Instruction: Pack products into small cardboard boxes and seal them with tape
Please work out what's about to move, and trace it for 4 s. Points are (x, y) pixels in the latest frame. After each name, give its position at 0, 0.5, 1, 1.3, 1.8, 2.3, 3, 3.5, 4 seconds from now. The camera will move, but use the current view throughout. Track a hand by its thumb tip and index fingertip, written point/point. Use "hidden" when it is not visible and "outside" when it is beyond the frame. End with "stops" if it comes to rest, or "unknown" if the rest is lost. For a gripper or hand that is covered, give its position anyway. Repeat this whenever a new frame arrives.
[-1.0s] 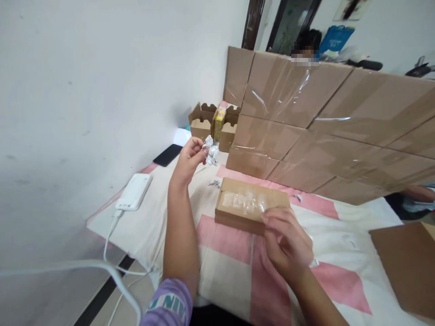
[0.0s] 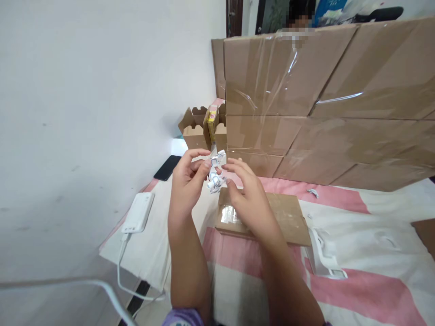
bunch of paper cutouts: (216, 172) (223, 175) (223, 179) (225, 176) (223, 177) (225, 175) (228, 169) (217, 182) (212, 181)
left hand: (212, 161)/(209, 156) (206, 157)/(205, 155) (205, 161)/(203, 174) (195, 168)/(199, 166) (216, 176)/(219, 173) (217, 174)/(223, 179) (210, 184)/(203, 164) (210, 177)/(209, 161) (203, 175)/(203, 162)
right hand: (232, 178)/(221, 169) (224, 179)/(223, 173) (224, 181)/(221, 176) (225, 179)/(223, 173) (224, 178)/(222, 176) (225, 174)/(224, 175) (234, 171)/(225, 165) (228, 185)/(218, 178) (220, 186)/(215, 177)

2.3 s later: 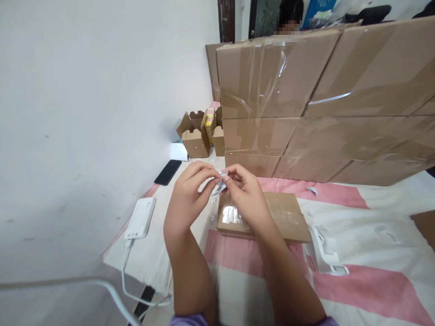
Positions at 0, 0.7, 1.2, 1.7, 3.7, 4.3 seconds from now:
bunch of paper cutouts: (223, 177) (225, 171) (215, 184) (211, 184) (167, 221) (164, 217)
left hand: (215, 177)/(221, 181) (208, 187)/(201, 168) (209, 180)/(206, 165) (202, 178)/(201, 165) outside (180, 216)/(180, 203)
right hand: (223, 176)/(222, 177) (232, 173)/(223, 168) (227, 187)/(217, 181) (220, 188)/(214, 180) (238, 278)/(249, 295) (207, 225)/(204, 204)

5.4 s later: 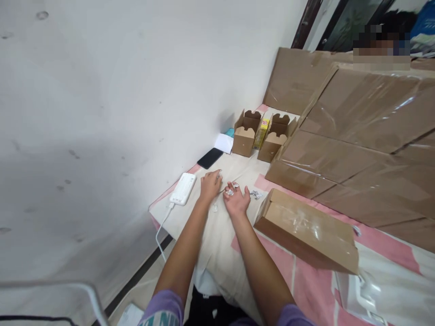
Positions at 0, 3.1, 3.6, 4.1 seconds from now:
left hand: (221, 179)/(222, 173) (222, 174)/(234, 179) (226, 176)/(231, 176) (233, 180)/(238, 182)
right hand: (244, 185)/(236, 186) (233, 182)/(232, 183) (229, 187)/(228, 188) (233, 180)/(235, 174)

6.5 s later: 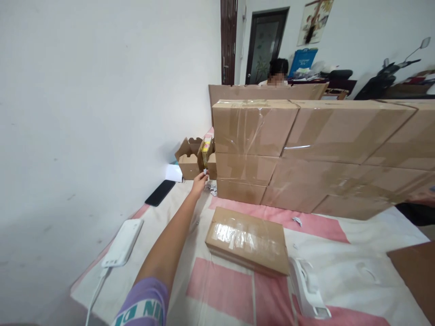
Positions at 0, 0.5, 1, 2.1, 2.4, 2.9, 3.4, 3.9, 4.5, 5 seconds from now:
small taped cardboard box: (247, 241) (247, 241) (247, 241) (242, 237) (237, 243) (233, 246) (232, 245) (230, 247) (228, 244) (225, 255)
small paper cutout: (205, 172) (204, 174) outside (289, 282) (273, 274) (274, 277) (280, 276) (272, 284) (261, 280) hidden
left hand: (208, 171)/(208, 171) (206, 173)/(208, 177) outside (217, 223)/(218, 212) (210, 213)/(215, 205) (207, 217)/(210, 206) stops

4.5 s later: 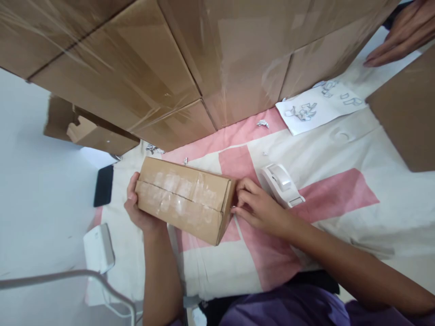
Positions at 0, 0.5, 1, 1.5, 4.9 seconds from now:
small taped cardboard box: (185, 200) (189, 215) (186, 212) (163, 230) hidden
left hand: (133, 194)/(136, 176) (133, 194)/(139, 177) (132, 194)/(139, 177) (133, 195)/(140, 179) (171, 184)/(178, 189)
right hand: (231, 210)/(241, 209) (227, 230)/(219, 187) (227, 224)/(218, 187) (228, 235)/(219, 188) unknown

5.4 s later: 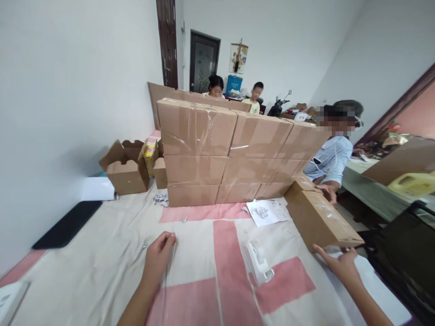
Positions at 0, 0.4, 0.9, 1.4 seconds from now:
left hand: (174, 235)/(171, 246) (162, 227)/(164, 233) (121, 184)/(108, 179) (115, 184)/(113, 175)

